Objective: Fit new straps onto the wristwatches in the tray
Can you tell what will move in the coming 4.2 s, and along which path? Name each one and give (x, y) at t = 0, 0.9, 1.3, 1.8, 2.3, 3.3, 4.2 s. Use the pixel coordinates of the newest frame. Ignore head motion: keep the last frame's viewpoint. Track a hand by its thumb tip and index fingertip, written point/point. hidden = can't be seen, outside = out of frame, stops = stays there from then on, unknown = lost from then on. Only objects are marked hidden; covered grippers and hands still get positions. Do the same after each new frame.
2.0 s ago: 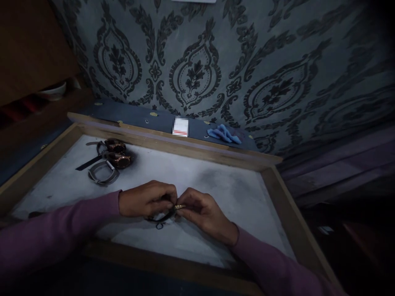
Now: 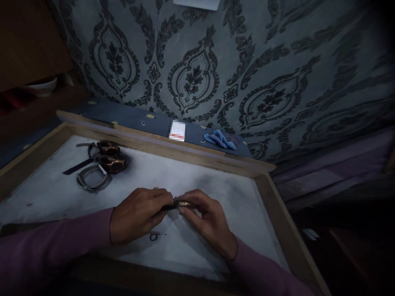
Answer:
gold wristwatch: (183, 203) (179, 210) (176, 214) (178, 213) (178, 213) (181, 209) (180, 209)
black watch strap with gold clasp: (169, 206) (167, 209) (164, 216) (166, 217) (164, 217) (163, 207) (162, 208)
left hand: (163, 207)/(166, 214) (173, 204)/(176, 214) (169, 209)/(166, 219) (166, 207)/(169, 215) (169, 205)/(166, 213) (166, 212)/(170, 211) (164, 212)/(164, 218)
right hand: (179, 207)/(177, 203) (176, 212)/(180, 206) (172, 216)/(172, 215) (173, 215)/(175, 217) (170, 219)/(171, 216) stops

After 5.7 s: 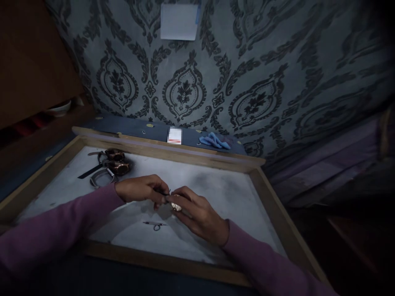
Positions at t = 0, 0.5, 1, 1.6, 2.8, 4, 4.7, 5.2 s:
gold wristwatch: (176, 206) (185, 201) (188, 193) (182, 199) (179, 200) stops
black watch strap with gold clasp: (163, 195) (164, 199) (171, 194) (168, 197) (168, 196) (164, 193) (163, 191) (162, 190)
left hand: (168, 206)/(166, 205) (178, 201)/(177, 201) (173, 197)/(173, 201) (169, 199)/(171, 202) (169, 200)/(173, 197) (168, 197)/(169, 199) (170, 197)/(170, 198) (171, 198)/(170, 198)
right hand: (175, 209)/(164, 201) (182, 199)/(175, 201) (176, 196)/(179, 199) (172, 203)/(174, 203) stops

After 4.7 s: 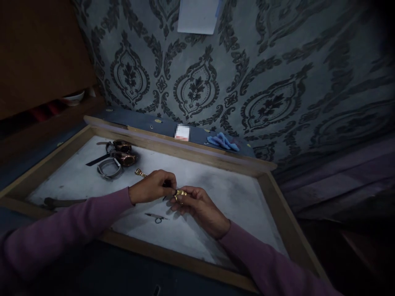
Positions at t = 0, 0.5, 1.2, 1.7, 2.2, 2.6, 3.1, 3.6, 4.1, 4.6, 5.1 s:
gold wristwatch: (181, 195) (181, 193) (183, 194) (185, 193) (184, 196) (185, 196) (183, 192) (191, 205) (193, 193) (191, 194) (189, 194)
black watch strap with gold clasp: (168, 185) (167, 183) (167, 185) (168, 185) (165, 186) (167, 190) (171, 184) (170, 179) (176, 188) (171, 187) (171, 188)
left hand: (174, 192)/(174, 192) (176, 192)/(174, 192) (173, 192)/(175, 194) (174, 191)/(176, 193) (175, 193)/(173, 198) (175, 197)/(174, 200) (178, 188)/(174, 193) (181, 195)/(185, 194) (178, 193)/(184, 191) (182, 196)/(182, 195) (180, 195)/(179, 196)
right hand: (174, 196)/(175, 197) (175, 195)/(175, 196) (175, 195)/(175, 197) (176, 194)/(177, 197) (175, 196)/(176, 199) (174, 199)/(176, 200) (185, 188)/(181, 186) (185, 196)/(185, 198) (182, 196)/(186, 196) (183, 198)/(184, 197) (180, 198)/(182, 197)

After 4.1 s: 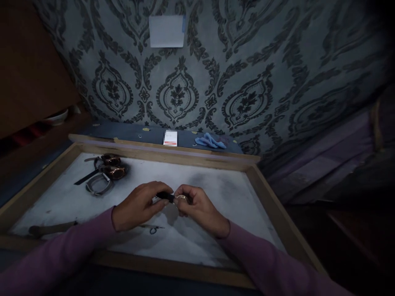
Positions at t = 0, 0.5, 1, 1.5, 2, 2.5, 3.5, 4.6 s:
gold wristwatch: (181, 197) (180, 199) (179, 199) (178, 198) (177, 197) (174, 197) (244, 195) (251, 189)
black watch strap with gold clasp: (165, 196) (160, 195) (161, 196) (161, 194) (161, 194) (158, 190) (242, 184) (248, 179)
left hand: (167, 200)/(174, 197) (171, 202)/(172, 202) (170, 201)/(169, 203) (169, 199)/(173, 196) (169, 198)/(168, 201) (170, 197)/(167, 199) (250, 191)/(247, 185) (258, 175)/(257, 174)
right hand: (171, 203)/(175, 202) (172, 204)/(173, 203) (169, 205)/(172, 203) (168, 206)/(172, 201) (166, 205)/(172, 200) (172, 197)/(172, 195) (245, 198)/(240, 197) (253, 200)/(243, 195)

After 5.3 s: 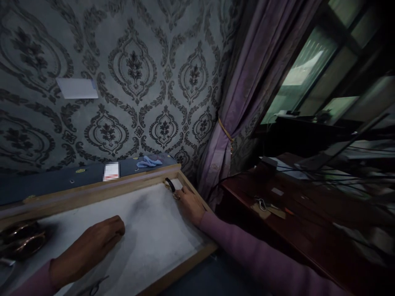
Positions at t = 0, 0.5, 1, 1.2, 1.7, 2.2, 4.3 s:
thin metal spring bar tool: (94, 285) (94, 285) (94, 285) (94, 285) (94, 285) (94, 285) (104, 249)
left hand: (120, 233)/(120, 242) (116, 253)/(115, 263) (113, 255)/(108, 270) (108, 263)/(101, 279) (36, 260)/(41, 264) (80, 285)/(78, 286) outside
right hand: (180, 198)/(176, 198) (176, 195)/(175, 194) (177, 197)/(176, 196) (179, 197)/(177, 198) (140, 233)/(139, 235) (110, 239)/(110, 241) (104, 245)/(107, 252)

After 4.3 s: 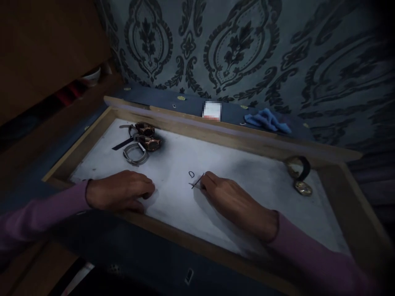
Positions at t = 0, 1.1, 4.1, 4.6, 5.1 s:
thin metal spring bar tool: (196, 186) (233, 176) hidden hidden hidden
left hand: (144, 203)/(143, 202) (179, 196)/(169, 201) unknown
right hand: (203, 187)/(204, 195) (233, 181)/(230, 168) (285, 207)/(282, 214) (247, 178)/(239, 181) (191, 173)/(184, 172)

